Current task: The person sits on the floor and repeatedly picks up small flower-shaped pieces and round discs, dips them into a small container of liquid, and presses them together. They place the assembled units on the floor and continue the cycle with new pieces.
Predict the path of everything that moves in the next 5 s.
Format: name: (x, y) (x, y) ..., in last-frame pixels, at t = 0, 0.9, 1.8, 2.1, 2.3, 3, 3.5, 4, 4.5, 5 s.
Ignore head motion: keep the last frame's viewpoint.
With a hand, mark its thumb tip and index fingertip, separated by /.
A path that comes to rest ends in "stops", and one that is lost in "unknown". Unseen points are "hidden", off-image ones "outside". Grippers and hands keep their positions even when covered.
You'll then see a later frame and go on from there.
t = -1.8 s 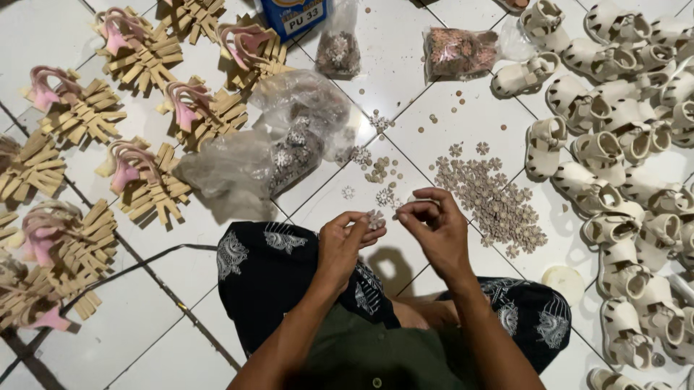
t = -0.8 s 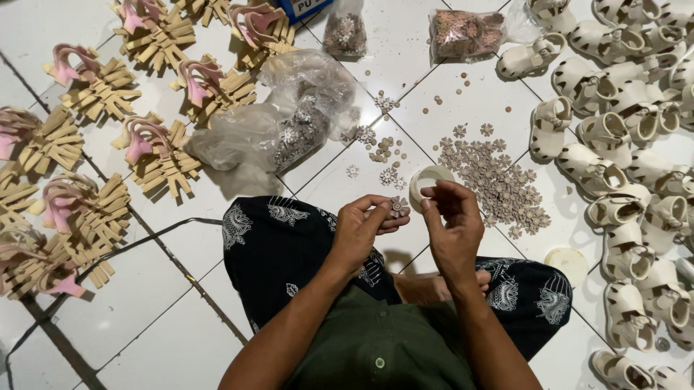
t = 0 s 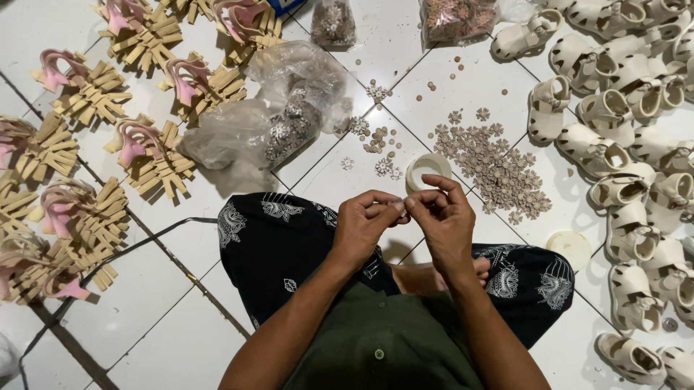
small flower-shaped piece: (384, 166) (384, 166) (384, 166) (384, 166) (384, 166) (382, 170) (381, 173) (371, 200) (367, 202) (376, 197)
left hand: (400, 205)/(402, 204) (387, 199)/(401, 209) (404, 233)/(403, 219) (379, 223)/(379, 224) (364, 218)/(366, 220) (349, 198)/(356, 205) (360, 193)/(362, 190) (368, 204)/(368, 195) (362, 203)/(366, 199) (366, 197)/(374, 196)
right hand: (411, 202)/(422, 180) (412, 206)/(425, 181) (457, 201)/(474, 185) (499, 146)/(517, 137) (493, 161)/(510, 152) (379, 174)/(382, 157) (389, 172)/(396, 154) (412, 199)/(427, 180) (410, 197)/(427, 184) (421, 200)/(428, 201)

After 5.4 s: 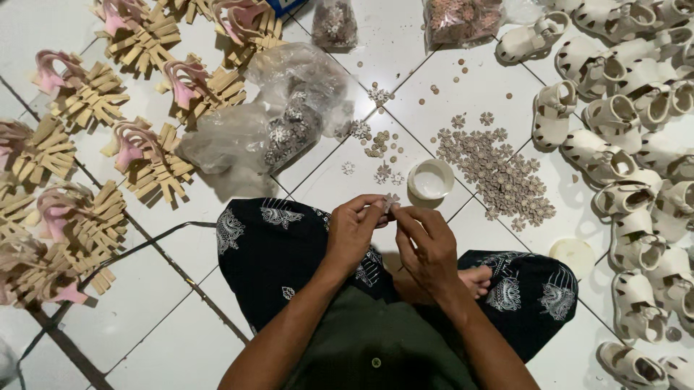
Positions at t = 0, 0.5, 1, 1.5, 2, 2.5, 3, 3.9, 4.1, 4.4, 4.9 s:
small flower-shaped piece: (390, 203) (392, 204) (390, 209) (380, 204) (384, 207) (369, 214) (363, 212) (394, 205) (397, 205) (399, 208) (408, 213)
small round tan disc: hidden hidden hidden hidden hidden hidden hidden (426, 207) (417, 209) (404, 208) (407, 212)
left hand: (381, 204)/(389, 201) (386, 205)/(395, 202) (379, 206)/(390, 206) (372, 204)/(380, 202) (377, 210)/(382, 208) (363, 215)/(369, 215) (357, 212)/(364, 213) (381, 203)/(391, 203) (385, 204)/(394, 203) (391, 205)/(400, 204) (394, 210)/(405, 209)
right hand: (400, 225)/(394, 205) (401, 225)/(395, 204) (428, 235)/(433, 218) (402, 227)/(396, 209) (393, 228)/(389, 211) (402, 141)/(408, 124) (394, 142)/(399, 130) (435, 209)/(449, 181) (424, 212)/(441, 182) (411, 213)/(431, 190) (430, 210)/(443, 187)

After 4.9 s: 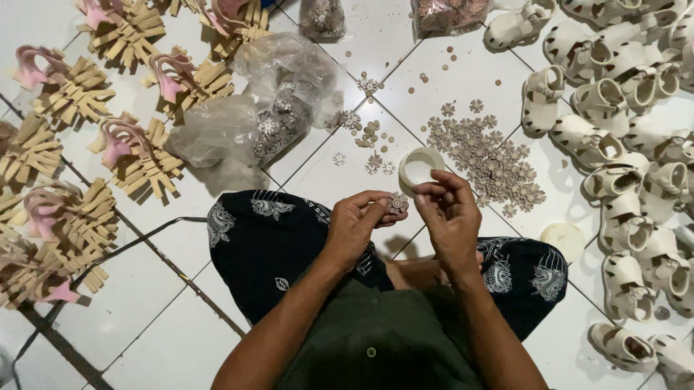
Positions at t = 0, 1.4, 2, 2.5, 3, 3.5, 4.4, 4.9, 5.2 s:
small flower-shaped piece: (398, 202) (401, 218) (403, 226) hidden hidden hidden hidden hidden hidden
small flower-shaped piece: (374, 160) (374, 160) (374, 160) (374, 160) (374, 160) (378, 161) (365, 169) (363, 195) (359, 197)
small round tan disc: (398, 202) (401, 218) hidden hidden hidden hidden hidden hidden hidden
left hand: (385, 200)/(395, 198) (380, 199)/(401, 213) (399, 224)/(402, 224) (375, 218)/(376, 211) (354, 207)/(355, 215) (348, 197)/(354, 204) (362, 194)/(358, 178) (359, 199)/(361, 195) (355, 199)/(359, 197)
right hand: (420, 198)/(432, 175) (415, 213)/(427, 187) (410, 222)/(423, 193) (473, 139)/(492, 127) (491, 132)/(503, 118) (381, 173)/(384, 151) (380, 176)/(389, 145) (411, 194)/(425, 173) (407, 193)/(421, 176)

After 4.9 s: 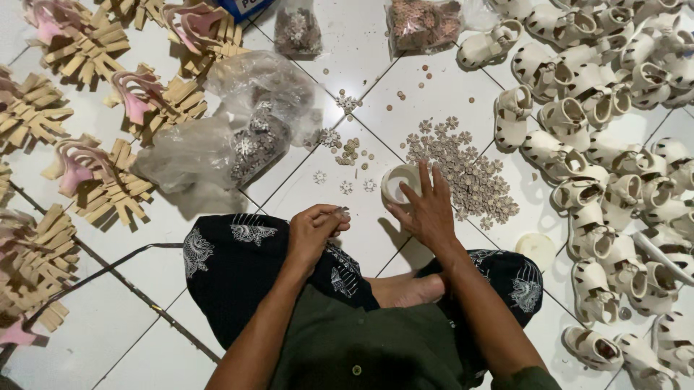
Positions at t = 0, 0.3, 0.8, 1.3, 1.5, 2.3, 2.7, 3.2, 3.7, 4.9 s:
small flower-shaped piece: (343, 213) (339, 215) (351, 210) (363, 211) (363, 211) (344, 214) (322, 215) (319, 214) (323, 211) (362, 217)
left hand: (339, 215)/(340, 210) (335, 215)/(339, 212) (344, 209)/(353, 207) (356, 211)/(367, 207) (358, 212)/(367, 209) (337, 214)/(347, 213) (317, 218)/(328, 216) (315, 219)/(326, 218) (318, 217)/(330, 217) (350, 210)/(361, 209)
right hand: (389, 207)/(402, 185) (386, 206)/(398, 188) (401, 213)/(400, 207) (372, 231)/(364, 212) (372, 233)/(365, 211) (390, 215)/(397, 194) (367, 182)/(366, 165) (375, 153)/(380, 137) (377, 158)/(378, 153) (393, 215)/(401, 194)

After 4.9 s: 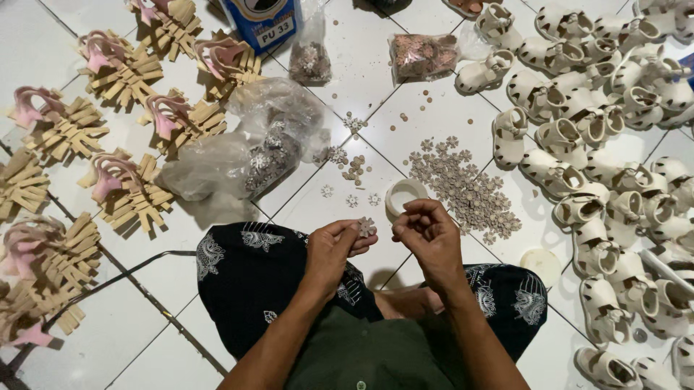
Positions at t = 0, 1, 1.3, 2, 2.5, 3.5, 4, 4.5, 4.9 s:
small flower-shaped piece: (365, 226) (368, 231) (371, 231) (370, 238) (375, 241) (372, 243) (376, 247) (377, 248) (368, 248)
small round tan disc: (396, 225) (386, 234) (380, 232) (373, 237) (375, 241) (373, 243) (376, 247) (377, 248) hidden
left hand: (355, 224)/(367, 224) (357, 230)/(368, 227) (360, 230)/(370, 228) (364, 236)/(373, 231) (362, 238)/(374, 238) (350, 230)/(374, 241) (374, 249)/(379, 246) (365, 241)/(377, 249) (359, 241)/(377, 253)
right hand: (397, 228)/(404, 208) (394, 235)/(404, 216) (388, 237)/(397, 217) (378, 239)/(390, 221) (388, 235)/(395, 213) (383, 242)/(393, 219) (385, 243)/(394, 219) (388, 243)/(396, 222) (378, 251)/(390, 225)

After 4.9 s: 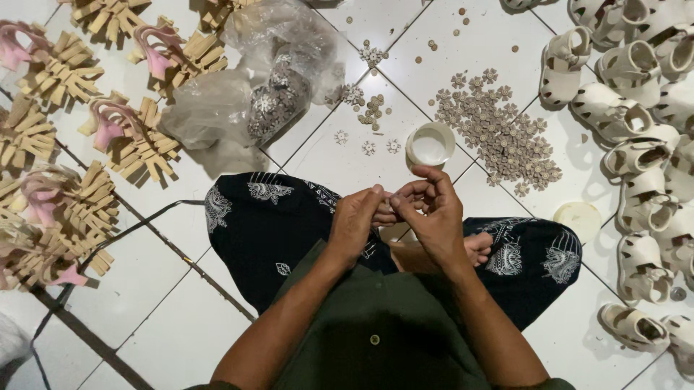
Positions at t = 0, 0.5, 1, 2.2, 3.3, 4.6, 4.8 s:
small flower-shaped piece: (387, 197) (400, 207) hidden hidden hidden hidden hidden
small flower-shaped piece: (368, 147) (368, 147) (368, 147) (371, 144) (383, 182) (377, 172) (380, 172)
left hand: (377, 189)/(397, 202) (399, 207)/(399, 207) (379, 206)/(381, 204) (341, 177)/(345, 191) (378, 178)/(380, 175) stops
right hand: (398, 200)/(412, 171) (409, 203)/(419, 180) (509, 131)/(529, 118) (371, 160)/(374, 138) (396, 181)/(405, 154) (401, 200)/(397, 183) (391, 194)/(383, 175)

